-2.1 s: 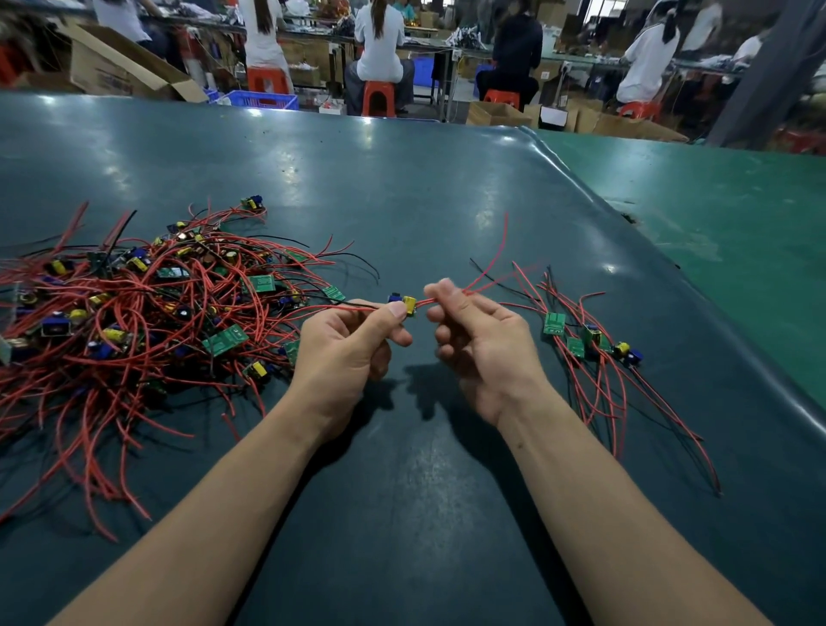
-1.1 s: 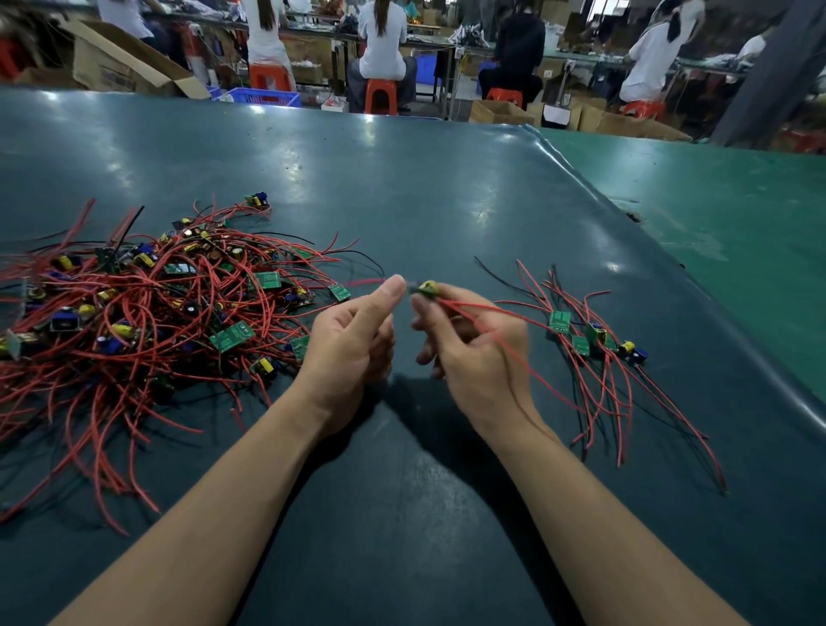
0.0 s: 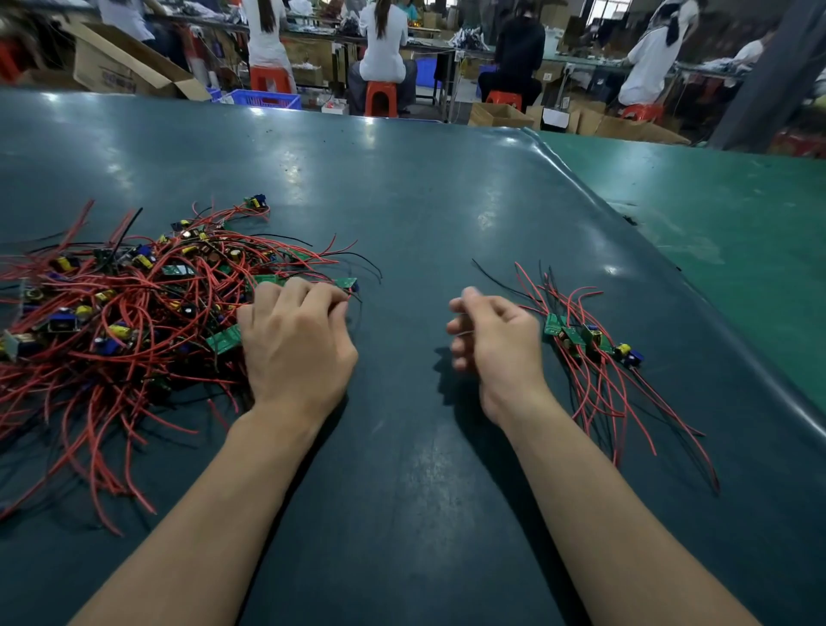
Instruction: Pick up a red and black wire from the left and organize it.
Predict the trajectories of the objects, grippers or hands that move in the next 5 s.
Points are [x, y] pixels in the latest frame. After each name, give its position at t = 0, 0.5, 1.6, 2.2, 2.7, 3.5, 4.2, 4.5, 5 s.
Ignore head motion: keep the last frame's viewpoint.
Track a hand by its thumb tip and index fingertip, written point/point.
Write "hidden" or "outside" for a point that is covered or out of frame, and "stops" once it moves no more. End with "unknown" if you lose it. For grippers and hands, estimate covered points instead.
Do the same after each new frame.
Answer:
small circuit board with red and black wires: [345, 284] [443, 302] [405, 311] [404, 305] [410, 317] [419, 322] [403, 305] [416, 315] [420, 325]
left hand: [339, 304]/[339, 302] [412, 320]/[403, 304] [399, 312]/[396, 293] [415, 315]/[393, 301] [424, 331]/[404, 314] [428, 336]/[408, 321] [414, 317]/[394, 303] [426, 327]/[407, 315] [435, 337]/[413, 323]
right hand: [464, 288]/[452, 310] [442, 299]/[434, 295] [430, 295]/[426, 286] [462, 279]/[453, 288] [472, 299]/[466, 284] [520, 293]/[505, 275] [421, 297]/[400, 312] [444, 285]/[433, 300] [488, 299]/[487, 280]

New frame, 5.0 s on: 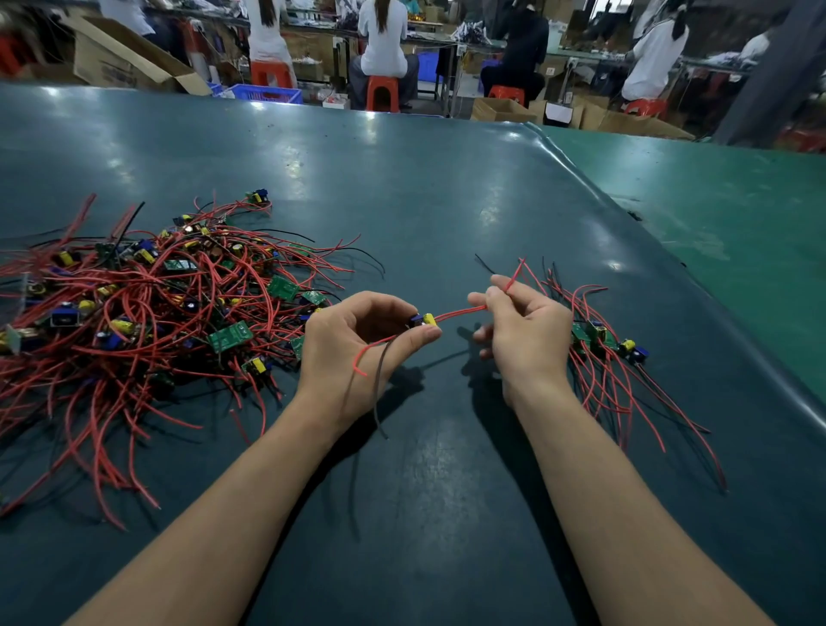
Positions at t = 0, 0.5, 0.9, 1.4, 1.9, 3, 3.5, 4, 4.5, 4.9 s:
small circuit board with red and black wires: [423, 320] [428, 324] [421, 315] [365, 297] [419, 347] [418, 368] [418, 373] [423, 369] [420, 364] [415, 324]
left hand: [439, 333]/[416, 318] [444, 336]/[422, 322] [434, 322]/[415, 309] [361, 269]/[367, 284] [439, 321]/[434, 333] [450, 342]/[431, 359] [455, 350]/[434, 365] [450, 339]/[432, 358] [448, 332]/[434, 355] [434, 331]/[437, 297]
right hand: [492, 294]/[491, 276] [521, 297]/[503, 284] [520, 320]/[501, 287] [393, 374]/[390, 349] [429, 302]/[415, 316] [473, 290]/[462, 288] [498, 277]/[486, 269] [526, 247]/[489, 261] [491, 270]/[477, 282] [424, 309]/[421, 346]

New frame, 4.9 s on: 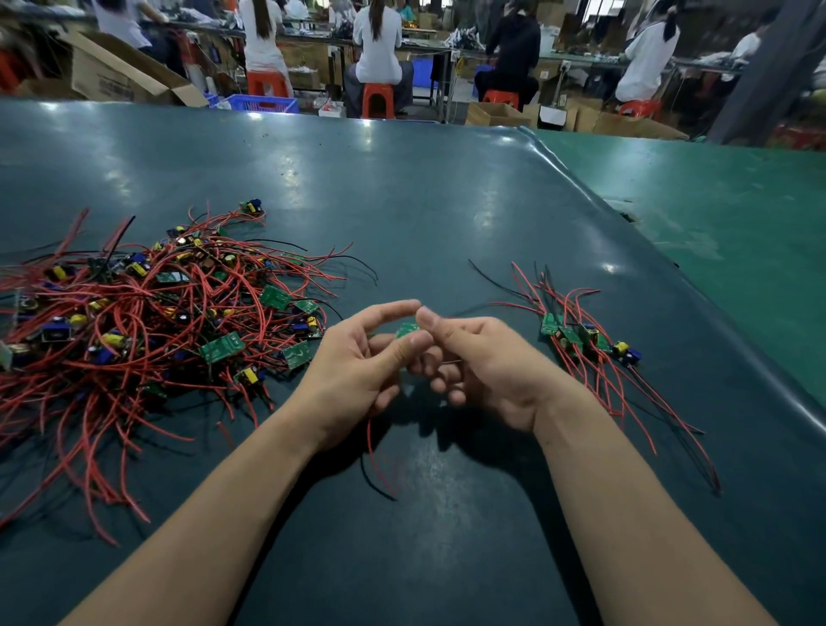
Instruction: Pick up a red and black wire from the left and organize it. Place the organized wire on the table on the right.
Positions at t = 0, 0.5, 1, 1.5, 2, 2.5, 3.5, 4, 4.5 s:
small circuit board with red and black wires: [408, 332] [504, 275] [602, 308] stops
small circuit board with red and black wires: [297, 355] hidden hidden hidden hidden [446, 355] [418, 354] [425, 325] [416, 329]
left hand: [425, 339]/[427, 304] [382, 304]/[390, 290] [358, 301]/[365, 293] [313, 336]/[292, 321] [310, 331]/[306, 313] [437, 347]/[438, 337] [447, 374]/[438, 330] [404, 311]/[402, 309] [417, 327]/[414, 327]
right hand: [414, 317]/[412, 354] [515, 264]/[504, 285] [565, 311]/[562, 313] [493, 314]/[484, 307] [473, 320]/[461, 316] [432, 307]/[418, 359] [421, 336]/[428, 332] [447, 308]/[454, 310] [467, 294]/[471, 301]

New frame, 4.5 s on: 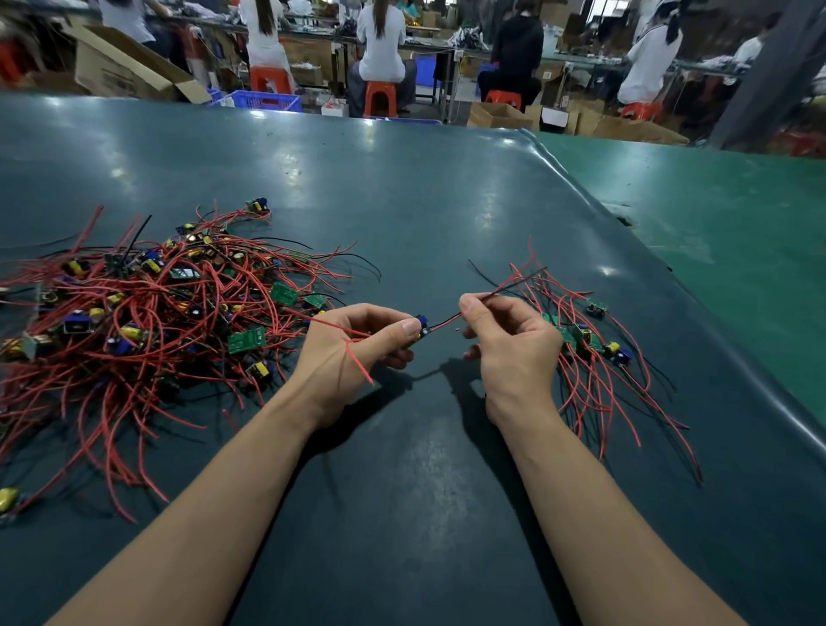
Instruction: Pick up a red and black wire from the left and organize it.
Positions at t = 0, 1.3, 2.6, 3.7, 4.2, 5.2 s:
small circuit board with red and black wires: [416, 328] [403, 321] [421, 337] [395, 298] [430, 339] [425, 360]
left hand: [417, 326]/[414, 326] [402, 312]/[399, 316] [424, 326]/[418, 339] [399, 309]/[408, 302] [450, 361]/[432, 354] [439, 335]/[448, 363]
right hand: [465, 296]/[469, 302] [462, 297]/[472, 312] [521, 290]/[539, 271] [394, 333]/[389, 350] [431, 310]/[419, 323] [449, 299]/[463, 304]

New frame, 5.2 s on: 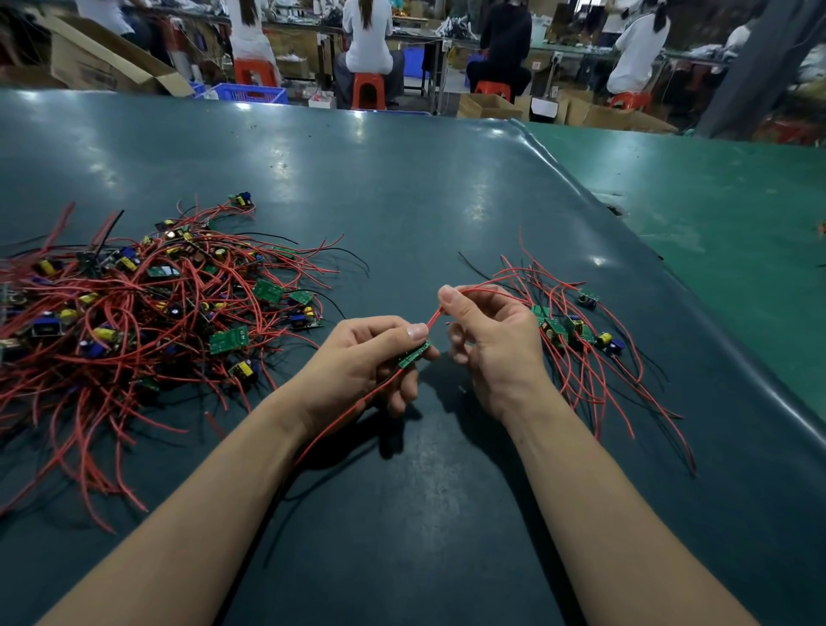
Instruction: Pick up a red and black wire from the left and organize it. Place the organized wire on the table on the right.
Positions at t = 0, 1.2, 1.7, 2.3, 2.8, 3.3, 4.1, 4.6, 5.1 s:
small circuit board with red and black wires: [413, 355] [422, 370] [406, 345] [403, 332] [448, 302] [669, 360] [738, 377] stops
small circuit board with red and black wires: [301, 297] [301, 297] [301, 297] [301, 297] [301, 297] [303, 296] [306, 295] [414, 319] [447, 317]
left hand: [426, 329]/[437, 358] [436, 344]/[444, 373] [416, 320]/[436, 341] [408, 305]/[435, 324] [424, 351]/[439, 312] [341, 291]/[359, 281] [303, 311]/[295, 311] [390, 310]/[399, 295] [439, 347]/[425, 326]
right hand: [437, 292]/[452, 297] [489, 286]/[482, 281] [483, 268]/[462, 282] [514, 265]/[492, 274] [440, 299]/[443, 331] [561, 285]/[538, 297] [468, 299]/[453, 321] [394, 333]/[396, 297] [447, 282]/[434, 308]

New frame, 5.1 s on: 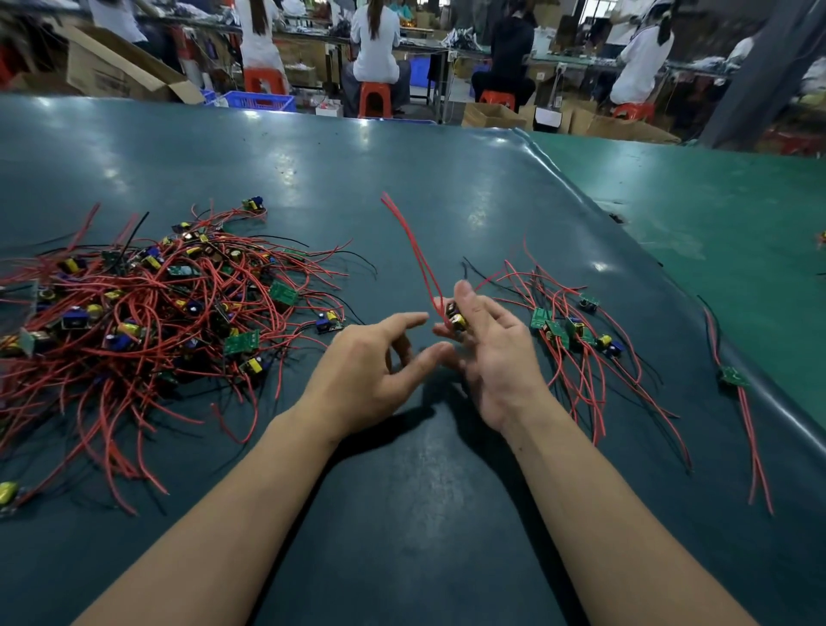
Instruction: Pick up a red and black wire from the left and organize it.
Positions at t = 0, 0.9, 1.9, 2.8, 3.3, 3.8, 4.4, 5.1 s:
small circuit board with red and black wires: [454, 316] [406, 306] [409, 310] [415, 321] [420, 324] [416, 319] [402, 310] [403, 336]
left hand: [446, 345]/[433, 326] [411, 313]/[405, 301] [413, 322]/[409, 308] [415, 333]/[413, 320] [419, 334]/[418, 323] [416, 333]/[412, 318] [401, 317]/[401, 306] [417, 315]/[429, 333]
right hand: [455, 283]/[442, 308] [430, 307]/[428, 308] [472, 294]/[474, 298] [490, 285]/[485, 286] [512, 292]/[518, 288] [432, 310]/[425, 320] [512, 286]/[503, 289] [422, 304]/[404, 327]

